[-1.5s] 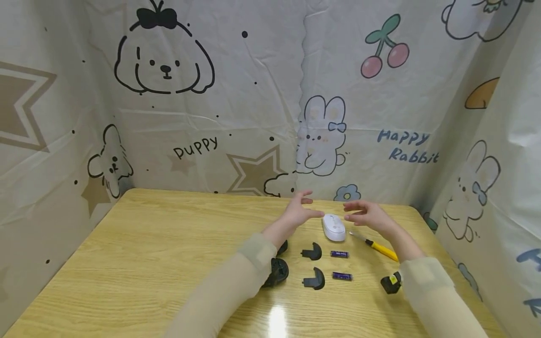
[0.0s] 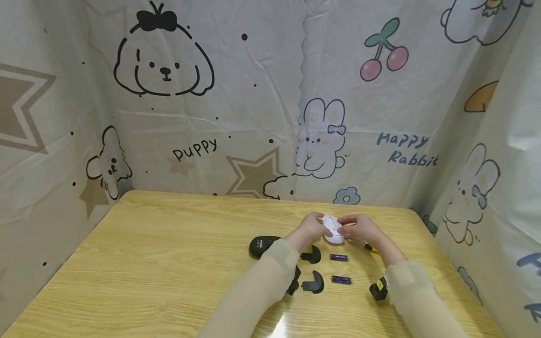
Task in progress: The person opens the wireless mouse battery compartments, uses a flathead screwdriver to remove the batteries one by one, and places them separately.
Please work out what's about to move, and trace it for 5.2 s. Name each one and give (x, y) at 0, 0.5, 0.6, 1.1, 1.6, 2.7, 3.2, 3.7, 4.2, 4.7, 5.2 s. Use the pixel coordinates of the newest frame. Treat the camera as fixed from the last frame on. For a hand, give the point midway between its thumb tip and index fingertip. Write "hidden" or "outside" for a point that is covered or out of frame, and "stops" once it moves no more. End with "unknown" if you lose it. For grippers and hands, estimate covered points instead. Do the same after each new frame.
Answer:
white wireless mouse: (333, 230) (331, 223) (331, 221) (332, 216) (330, 210) (317, 203) (303, 214) (291, 230) (283, 249) (281, 254) (284, 254)
left hand: (326, 223) (324, 217) (324, 215) (321, 210) (318, 205) (306, 198) (291, 209) (279, 226) (269, 243) (269, 249) (272, 248)
right hand: (334, 223) (335, 217) (335, 216) (335, 211) (335, 205) (326, 202) (314, 212) (303, 227) (294, 244) (293, 249) (293, 249)

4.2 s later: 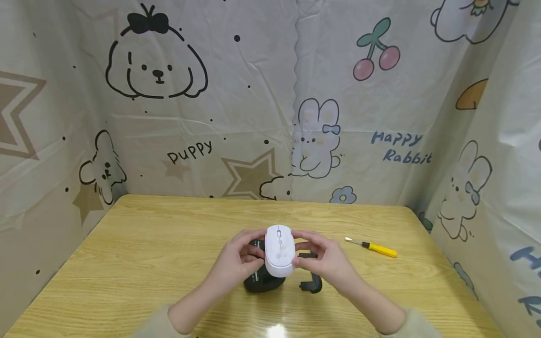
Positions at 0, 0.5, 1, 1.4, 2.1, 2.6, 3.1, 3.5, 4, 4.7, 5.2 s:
white wireless mouse: (280, 250) (278, 255) (280, 255) (281, 256) (284, 255) (284, 258) (283, 261) (282, 266) (281, 267) (278, 286) (278, 295)
white battery cover: hidden hidden hidden hidden hidden hidden (287, 244) (286, 248) (286, 250) (289, 281) (290, 296)
left hand: (266, 244) (265, 250) (269, 249) (273, 254) (272, 256) (273, 257) (272, 252) (272, 252) (273, 253) (274, 268) (275, 276)
right hand: (291, 244) (290, 250) (290, 249) (290, 251) (291, 255) (292, 256) (292, 252) (291, 254) (292, 256) (289, 262) (284, 275)

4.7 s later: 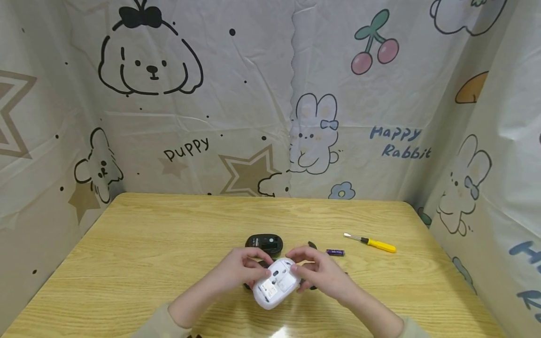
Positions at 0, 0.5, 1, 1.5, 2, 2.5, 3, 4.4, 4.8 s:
white battery cover: (287, 278) (288, 293) (292, 286) (295, 281) (292, 286) (298, 277) (297, 277) (293, 286) (299, 284)
left hand: (272, 266) (274, 274) (274, 268) (280, 275) (278, 277) (278, 278) (277, 278) (272, 279) (265, 274)
right hand: (287, 259) (282, 272) (288, 265) (293, 262) (287, 266) (284, 270) (283, 270) (290, 269) (295, 268)

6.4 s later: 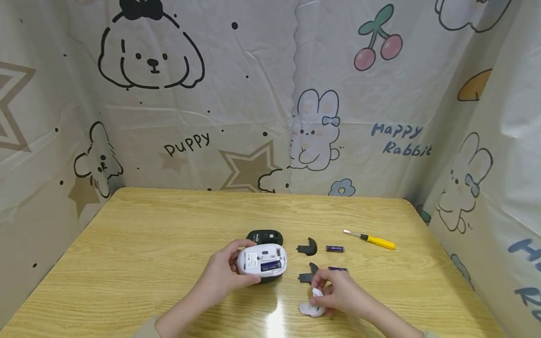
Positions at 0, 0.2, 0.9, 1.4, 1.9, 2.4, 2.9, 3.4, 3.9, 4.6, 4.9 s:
right hand: (310, 294) (310, 295) (310, 297) (314, 280) (325, 258) (342, 234) (353, 228) (364, 228) (368, 232) (367, 237) (367, 239)

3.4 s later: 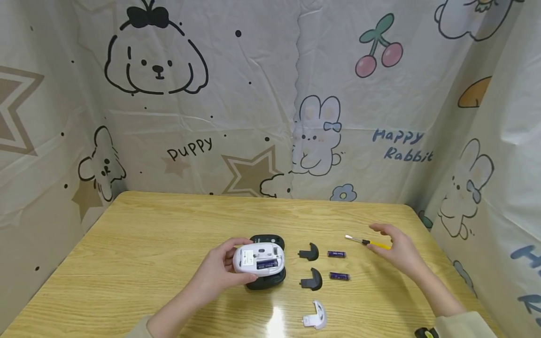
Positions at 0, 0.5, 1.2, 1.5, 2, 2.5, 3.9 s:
yellow-handled flathead screwdriver: (374, 244) (374, 244) (373, 244) (373, 244) (374, 244) (374, 237) (378, 215)
right hand: (366, 233) (370, 237) (369, 242) (369, 244) (370, 244) (371, 238) (373, 214)

